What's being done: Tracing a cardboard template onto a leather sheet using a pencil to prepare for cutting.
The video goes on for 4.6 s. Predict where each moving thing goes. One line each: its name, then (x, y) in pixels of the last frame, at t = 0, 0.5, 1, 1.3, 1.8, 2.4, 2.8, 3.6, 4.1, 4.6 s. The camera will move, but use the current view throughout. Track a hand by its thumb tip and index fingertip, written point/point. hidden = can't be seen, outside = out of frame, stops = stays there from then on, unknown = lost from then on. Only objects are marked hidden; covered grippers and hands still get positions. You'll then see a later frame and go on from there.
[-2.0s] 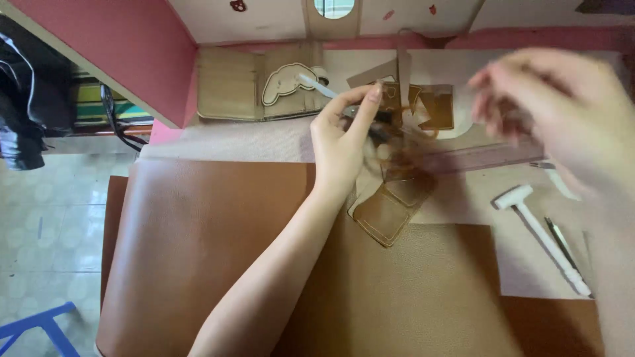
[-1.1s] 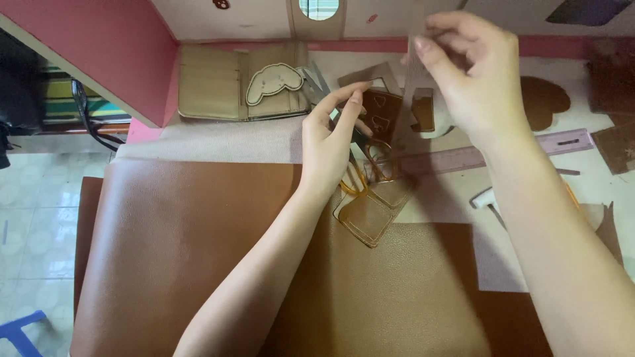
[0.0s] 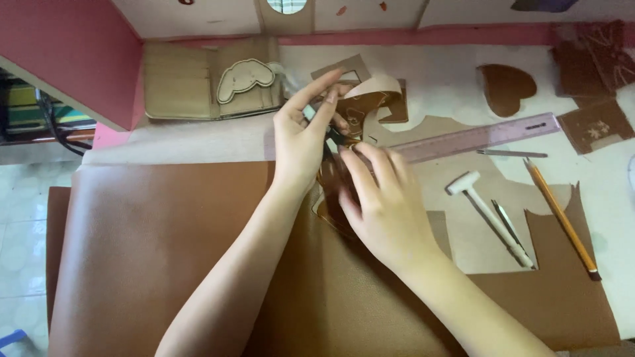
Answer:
orange-handled scissors: (331, 139) (333, 142) (336, 148) (377, 182) (500, 185) (584, 174) (583, 178) (568, 177) stops
orange pencil: (562, 217) (562, 217) (562, 217) (562, 217) (562, 217) (562, 217) (562, 217) (575, 219) (408, 173) (349, 175)
long brown leather strip with beige backing: (383, 87) (383, 87) (383, 87) (383, 87) (383, 87) (353, 70) (373, 65) (360, 123) (373, 175) (366, 147)
left hand: (336, 94)/(340, 72) (337, 94)/(335, 64) (349, 96)/(292, 37) (280, 82)/(260, 51) (310, 111)/(297, 79) (294, 111)/(292, 107) (326, 96)/(324, 91) (362, 124)/(358, 87) (376, 186)/(400, 147) (363, 148)/(371, 110)
right hand: (344, 182)/(344, 153) (356, 176)/(346, 152) (350, 191)/(350, 145) (390, 231)/(397, 183) (497, 234)/(518, 190) (586, 207)/(609, 180) (588, 203)/(609, 181) (592, 203)/(592, 194) (472, 167)/(471, 136) (397, 175)/(414, 167)

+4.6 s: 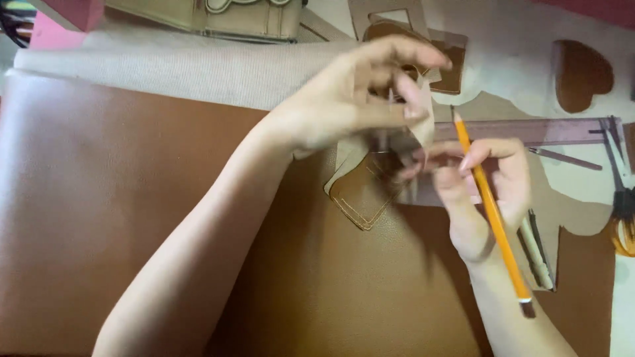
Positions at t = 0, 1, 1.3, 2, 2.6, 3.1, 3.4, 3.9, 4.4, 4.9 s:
orange pencil: (493, 213) (404, 200) (407, 200) (412, 203) (412, 219) (418, 224) (412, 230) (415, 234) (414, 235) (420, 236)
long brown leather strip with beige backing: (419, 124) (397, 143) (400, 143) (418, 134) (403, 155) stops
left hand: (414, 124)/(439, 71) (391, 125)/(418, 110) (385, 128)/(419, 111) (396, 125)/(406, 129) (389, 148)/(398, 145) (375, 143)/(397, 143) (381, 143)/(397, 148) (385, 144)/(394, 148) (381, 147)/(393, 148) (384, 152)/(395, 146)
right hand: (446, 170)/(470, 163) (402, 170)/(439, 169) (408, 165)/(443, 169) (456, 143)/(477, 158) (503, 179)/(485, 154) (438, 179)/(429, 174) (426, 177)/(421, 174) (417, 193)/(421, 187) (414, 192)/(417, 193) (414, 193)/(417, 194)

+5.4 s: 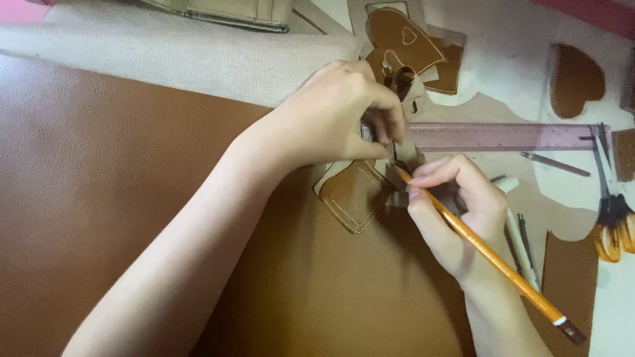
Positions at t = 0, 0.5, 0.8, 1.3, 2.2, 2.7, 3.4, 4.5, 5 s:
orange pencil: (488, 253) (501, 253) (499, 253) (501, 252) (513, 247) (529, 225) (530, 210) (507, 219) (505, 233)
right hand: (414, 190)/(419, 196) (418, 192)/(425, 200) (419, 193)/(425, 199) (417, 195)/(421, 199) (423, 187)/(428, 186) (442, 183)/(447, 173) (443, 186)/(455, 168) (415, 177)/(419, 175) (412, 182)/(420, 181)

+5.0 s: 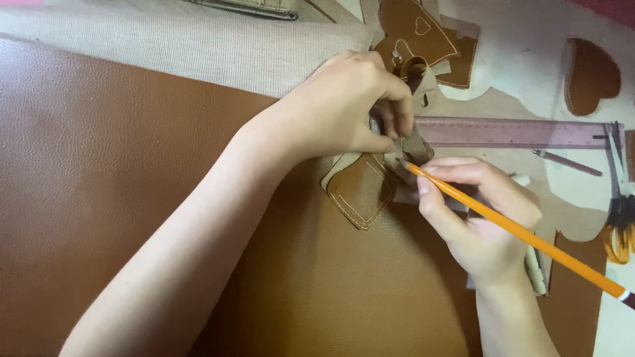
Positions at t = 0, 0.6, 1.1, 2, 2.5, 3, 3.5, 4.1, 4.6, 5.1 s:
orange pencil: (519, 233) (513, 219) (513, 216) (515, 221) (519, 226) (520, 228) (514, 246) (512, 216) stops

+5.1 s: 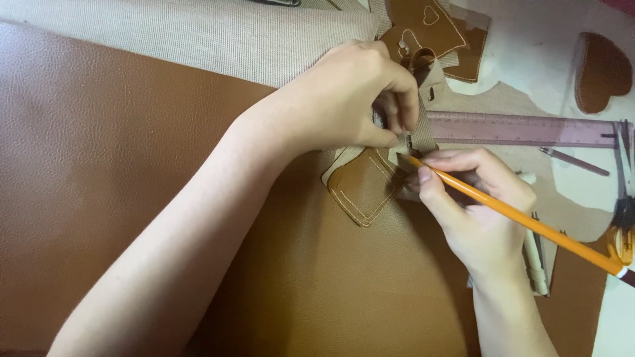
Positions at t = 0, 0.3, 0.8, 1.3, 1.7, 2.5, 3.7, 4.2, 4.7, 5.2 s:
orange pencil: (521, 220) (521, 220) (523, 220) (526, 221) (527, 223) (522, 225) (519, 219) (520, 219) (524, 220) (537, 225)
right hand: (425, 170)/(432, 171) (427, 170)/(432, 172) (428, 170)/(433, 172) (430, 169)/(442, 175) (432, 170)/(442, 176) (428, 171)/(438, 174) (424, 169)/(429, 169) (426, 172)/(432, 174) (433, 169)/(442, 175) (451, 169)/(465, 175)

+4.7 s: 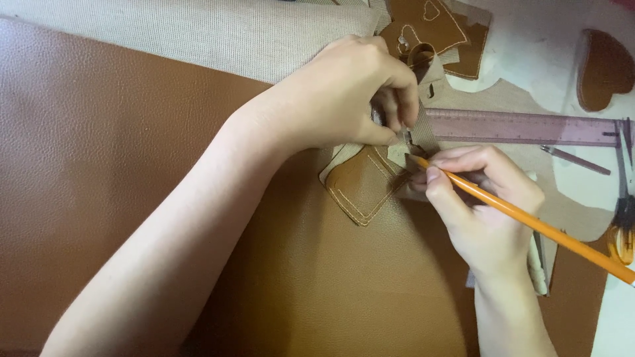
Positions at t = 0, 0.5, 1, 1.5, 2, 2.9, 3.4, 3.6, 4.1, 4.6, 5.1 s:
orange pencil: (526, 220) (539, 225) (519, 228) (512, 223) (512, 223) (514, 220) (513, 220) (514, 219) (530, 209) (523, 226) (486, 228)
left hand: (389, 134)/(401, 130) (392, 134)/(401, 129) (390, 132)/(402, 132) (391, 139)/(401, 133) (390, 135)/(400, 133) (390, 136)/(400, 132) (391, 134)/(400, 132) (397, 141)/(400, 133) (391, 135)/(400, 131) (393, 132)/(406, 130) (409, 109)/(428, 104)
right hand: (434, 168)/(442, 174) (452, 168)/(466, 175) (424, 175)/(432, 178) (418, 173)/(427, 175) (418, 173)/(426, 175) (418, 171)/(424, 173) (418, 171)/(425, 173) (419, 170)/(425, 172) (454, 160)/(466, 164) (495, 155)/(475, 141) (424, 162)/(450, 174)

